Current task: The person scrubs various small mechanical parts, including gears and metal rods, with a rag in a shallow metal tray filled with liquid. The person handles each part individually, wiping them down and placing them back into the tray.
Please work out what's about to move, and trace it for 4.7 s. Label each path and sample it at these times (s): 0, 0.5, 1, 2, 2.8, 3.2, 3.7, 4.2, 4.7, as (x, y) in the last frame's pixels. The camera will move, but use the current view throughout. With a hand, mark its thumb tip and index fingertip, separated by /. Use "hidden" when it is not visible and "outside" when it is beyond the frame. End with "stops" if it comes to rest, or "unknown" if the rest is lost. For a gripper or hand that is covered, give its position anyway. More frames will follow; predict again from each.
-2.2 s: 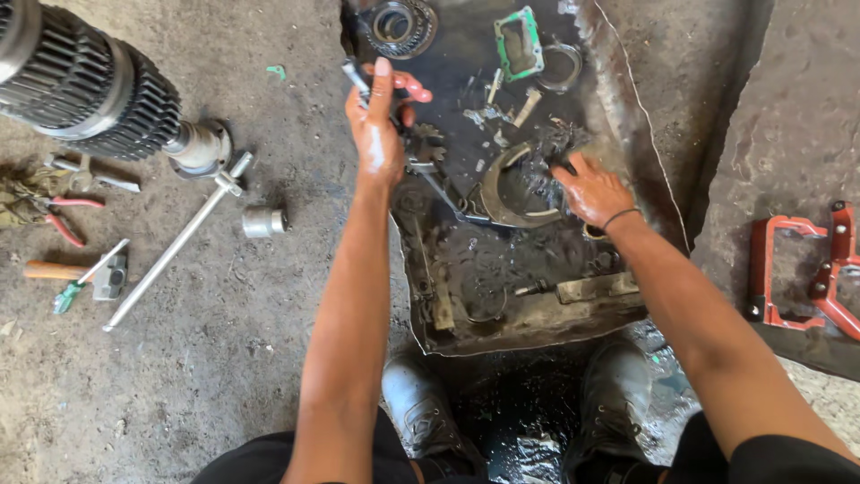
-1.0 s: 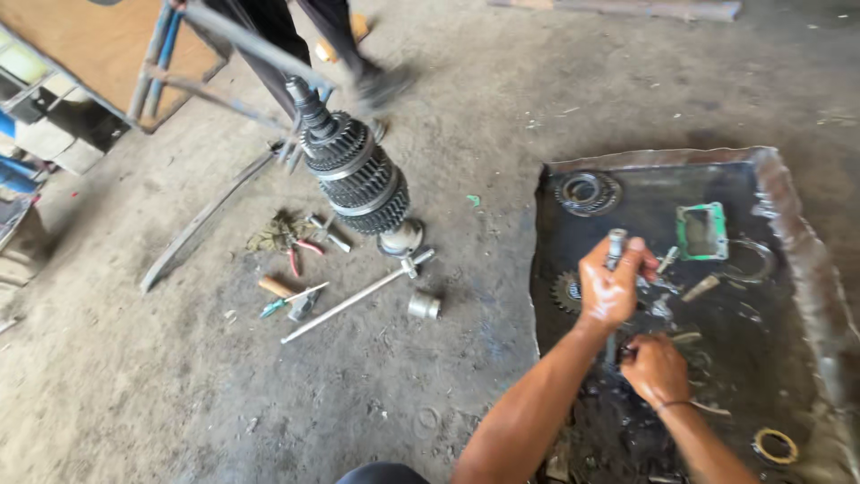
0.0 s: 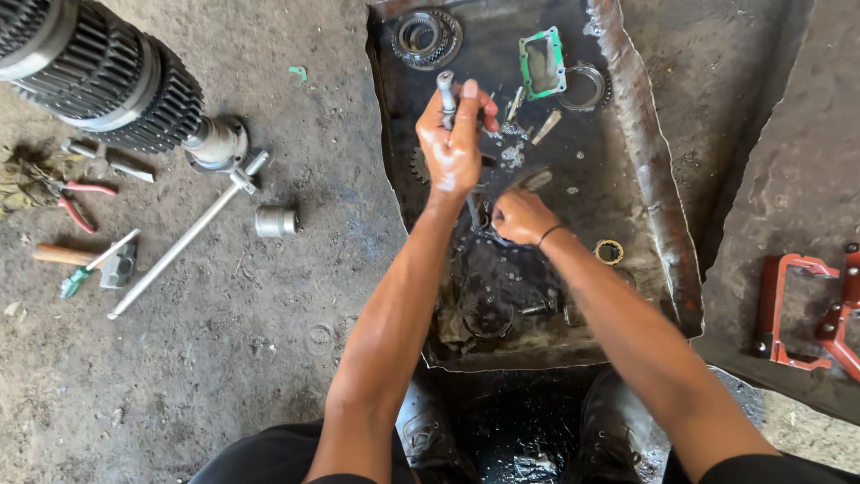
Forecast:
metal shift rod with fork: (474, 202) (472, 200) (463, 195) (465, 204) (466, 210) (490, 205) (506, 209) (509, 187) (514, 180)
dark wet rag: (499, 226) (493, 212) (508, 218) (515, 228) (558, 198) (541, 191) (525, 164) (511, 215) (511, 207)
left hand: (469, 84)/(482, 104) (473, 81)/(485, 99) (440, 74)/(457, 92) (447, 72)/(460, 95) (442, 101)/(455, 124) (475, 107)/(482, 123) (499, 119)/(502, 143) (510, 111)/(511, 131) (500, 97)/(504, 117)
right hand: (492, 226)/(491, 222) (498, 199)/(498, 193) (500, 219)/(503, 211) (514, 245)/(528, 227) (562, 195)/(569, 174) (533, 191)/(537, 178) (541, 170)/(545, 161) (511, 220)/(507, 208) (510, 216)/(501, 205)

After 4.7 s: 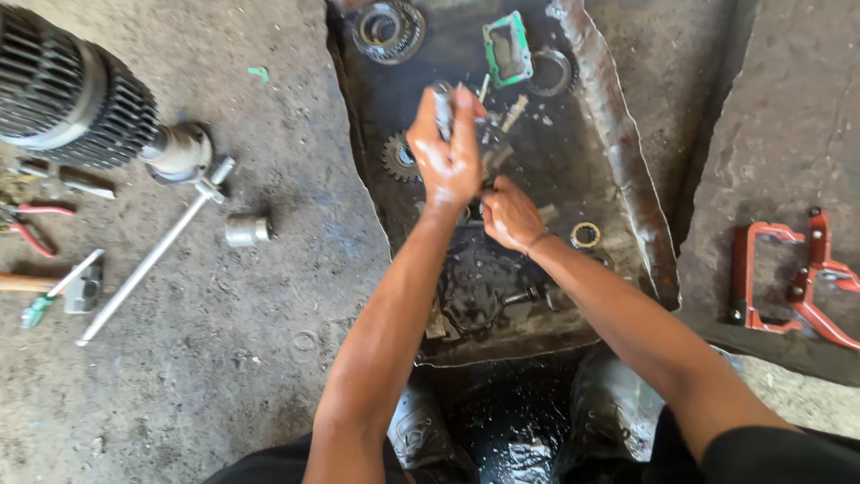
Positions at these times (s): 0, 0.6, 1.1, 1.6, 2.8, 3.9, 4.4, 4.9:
metal shift rod with fork: (484, 172) (480, 190) (468, 207) (452, 213) (447, 204) (440, 201) (447, 210) (434, 205)
dark wet rag: (486, 196) (489, 149) (540, 163) (550, 157) (463, 219) (540, 212) (577, 192) (526, 198)
left hand: (463, 92)/(468, 111) (467, 91)/(471, 103) (448, 111)/(453, 128) (425, 111)/(435, 122) (406, 89)/(419, 108) (406, 99)/(399, 90) (434, 99)/(423, 93) (399, 90)/(396, 87)
right hand: (486, 205)/(476, 195) (500, 159)/(500, 151) (562, 148)/(570, 130) (558, 161)/(567, 127) (466, 227)/(463, 179) (545, 203)/(547, 178) (566, 165)/(563, 173) (511, 174)/(509, 182)

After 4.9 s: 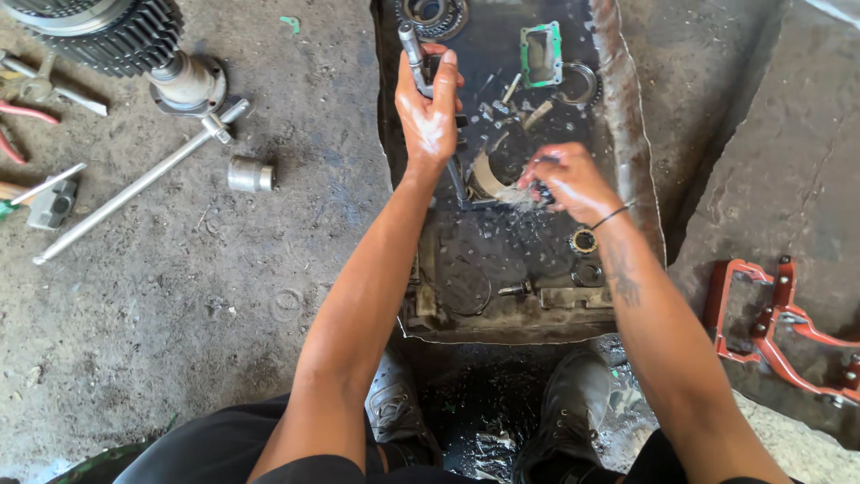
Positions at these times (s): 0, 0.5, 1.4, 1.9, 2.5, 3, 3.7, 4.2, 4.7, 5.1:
metal shift rod with fork: (457, 177) (463, 177) (460, 194) (479, 190) (474, 189) (475, 192) (464, 155) (487, 100) (466, 104) (458, 134)
dark wet rag: (540, 192) (579, 156) (573, 158) (495, 222) (520, 229) (569, 202) (536, 212) (549, 200) (574, 190) (545, 199)
left hand: (450, 56)/(445, 54) (476, 63)/(463, 67) (399, 88)/(413, 109) (496, 81)/(482, 101) (472, 69)/(463, 89) (449, 55)/(448, 65) (493, 172)/(465, 134) (519, 116)/(509, 137) (493, 111)/(488, 117) (472, 116)/(474, 125)
right hand: (531, 167)/(527, 174) (572, 151)/(569, 150) (558, 150)/(558, 156) (497, 217)/(506, 219) (515, 212)/(528, 226) (568, 186)/(582, 190) (543, 185)/(551, 181) (553, 165)/(545, 177) (571, 165)/(585, 162) (553, 206)/(554, 176)

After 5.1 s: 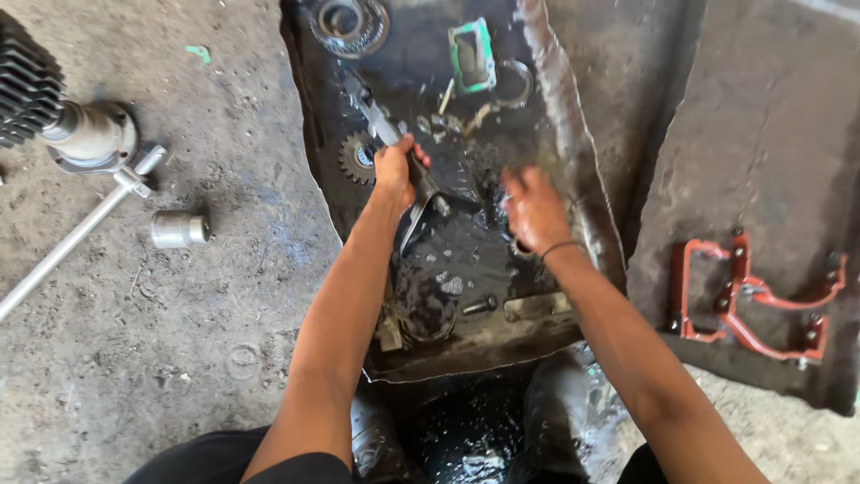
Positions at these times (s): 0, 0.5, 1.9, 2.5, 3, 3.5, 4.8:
dark wet rag: (500, 202) (458, 207) (413, 252) (412, 256) (457, 208) (474, 219) (470, 223)
right hand: (509, 208)/(505, 177) (451, 226)/(462, 209) (422, 261)/(419, 250) (406, 254)/(409, 248) (459, 202)/(464, 192) (475, 215)/(481, 207) (470, 212)/(474, 204)

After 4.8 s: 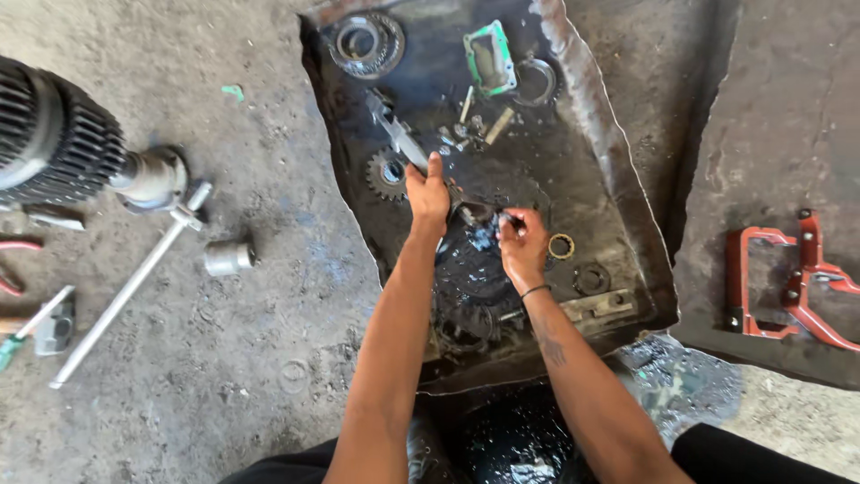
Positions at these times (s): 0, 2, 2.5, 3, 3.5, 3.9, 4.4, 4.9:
metal shift rod with fork: (417, 155) hidden hidden (412, 125) (426, 149) stops
dark wet rag: (500, 227) hidden hidden hidden (472, 197) (466, 202) (468, 197) (513, 212)

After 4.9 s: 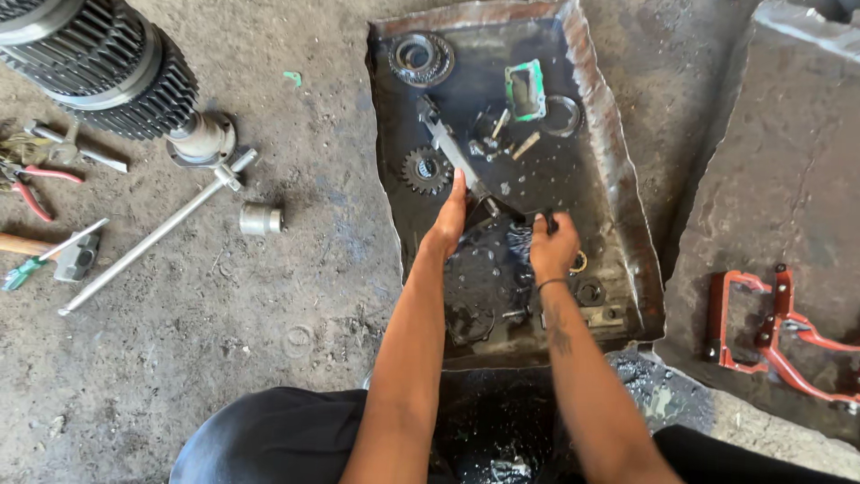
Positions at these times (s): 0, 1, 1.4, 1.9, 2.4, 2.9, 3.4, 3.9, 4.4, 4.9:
metal shift rod with fork: (460, 163) (458, 162) (460, 160) (459, 161) (455, 158) (456, 155) (457, 152) (462, 153) (451, 151) (475, 150)
dark wet rag: (528, 234) (503, 194) (485, 204) (553, 209) (551, 211) (542, 204) (476, 91) (545, 188) hidden hidden
left hand: (457, 173)/(468, 175) (453, 173)/(474, 175) (457, 176)/(485, 178) (460, 175)/(481, 181) (459, 175)/(480, 183) (471, 171)/(489, 181) (499, 170)/(496, 177) (493, 159)/(481, 177) (448, 168)/(465, 175) (503, 142)/(510, 158)
right hand: (534, 213)/(543, 218) (499, 202)/(508, 189) (483, 213)/(496, 191) (547, 197)/(564, 191) (555, 193)/(577, 167) (536, 186)/(540, 184) (461, 79)/(480, 92) (531, 178)/(543, 195) (449, 164)/(463, 155) (473, 168)/(492, 170)

